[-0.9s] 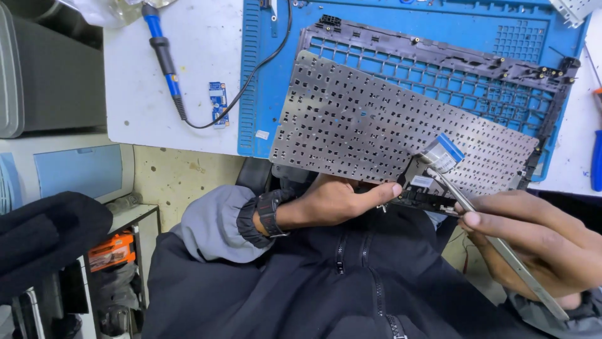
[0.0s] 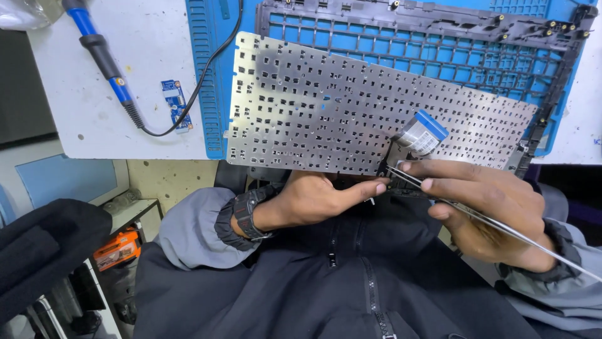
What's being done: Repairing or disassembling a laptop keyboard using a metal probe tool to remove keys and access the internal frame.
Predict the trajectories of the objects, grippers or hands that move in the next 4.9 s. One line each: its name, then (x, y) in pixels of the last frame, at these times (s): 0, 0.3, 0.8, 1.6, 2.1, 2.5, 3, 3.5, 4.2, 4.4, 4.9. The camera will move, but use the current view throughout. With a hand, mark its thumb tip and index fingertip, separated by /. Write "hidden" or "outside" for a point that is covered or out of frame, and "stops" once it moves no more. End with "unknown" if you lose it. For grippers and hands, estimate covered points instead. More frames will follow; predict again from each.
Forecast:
long metal tweezers: (489, 222) (486, 224) (478, 222) (574, 214) (569, 195) (551, 179) (541, 173) (565, 157) (557, 166) (552, 159) (549, 156)
left hand: (383, 187)/(386, 174) (381, 178)/(386, 169) (380, 178)/(366, 192) (384, 175)/(367, 187) (372, 178)/(371, 177) (393, 161)/(389, 159) (387, 163)/(385, 151) (386, 163)/(381, 157) (394, 159)/(393, 148) (384, 166)/(381, 160) (391, 163)/(389, 154)
right hand: (435, 212)/(424, 186) (427, 204)/(416, 182) (416, 201)/(412, 180) (526, 202)/(519, 175) (507, 178)/(504, 157) (503, 170)/(494, 152) (503, 174)/(497, 150) (537, 163)/(532, 142) (514, 158)/(508, 139) (506, 157)/(502, 135) (506, 156)/(504, 133)

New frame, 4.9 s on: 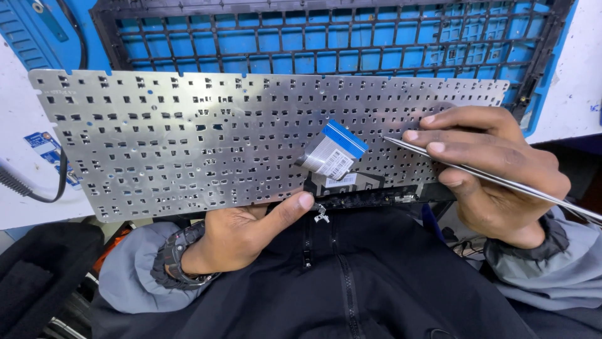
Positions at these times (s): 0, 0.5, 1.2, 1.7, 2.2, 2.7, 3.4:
long metal tweezers: (495, 179) (494, 175) (492, 166) (492, 169) (489, 166) (485, 182) (489, 173)
left hand: (305, 201)/(305, 187) (304, 202)/(304, 192) (302, 205)/(302, 194) (303, 201)/(304, 188) (301, 213)/(301, 192) (299, 203)/(302, 195) (300, 207)/(302, 196)
right hand: (444, 178)/(437, 151) (445, 179)/(436, 150) (449, 173)/(440, 142) (444, 170)/(436, 145) (447, 171)/(438, 143) (445, 185)/(432, 165) (445, 178)/(437, 148)

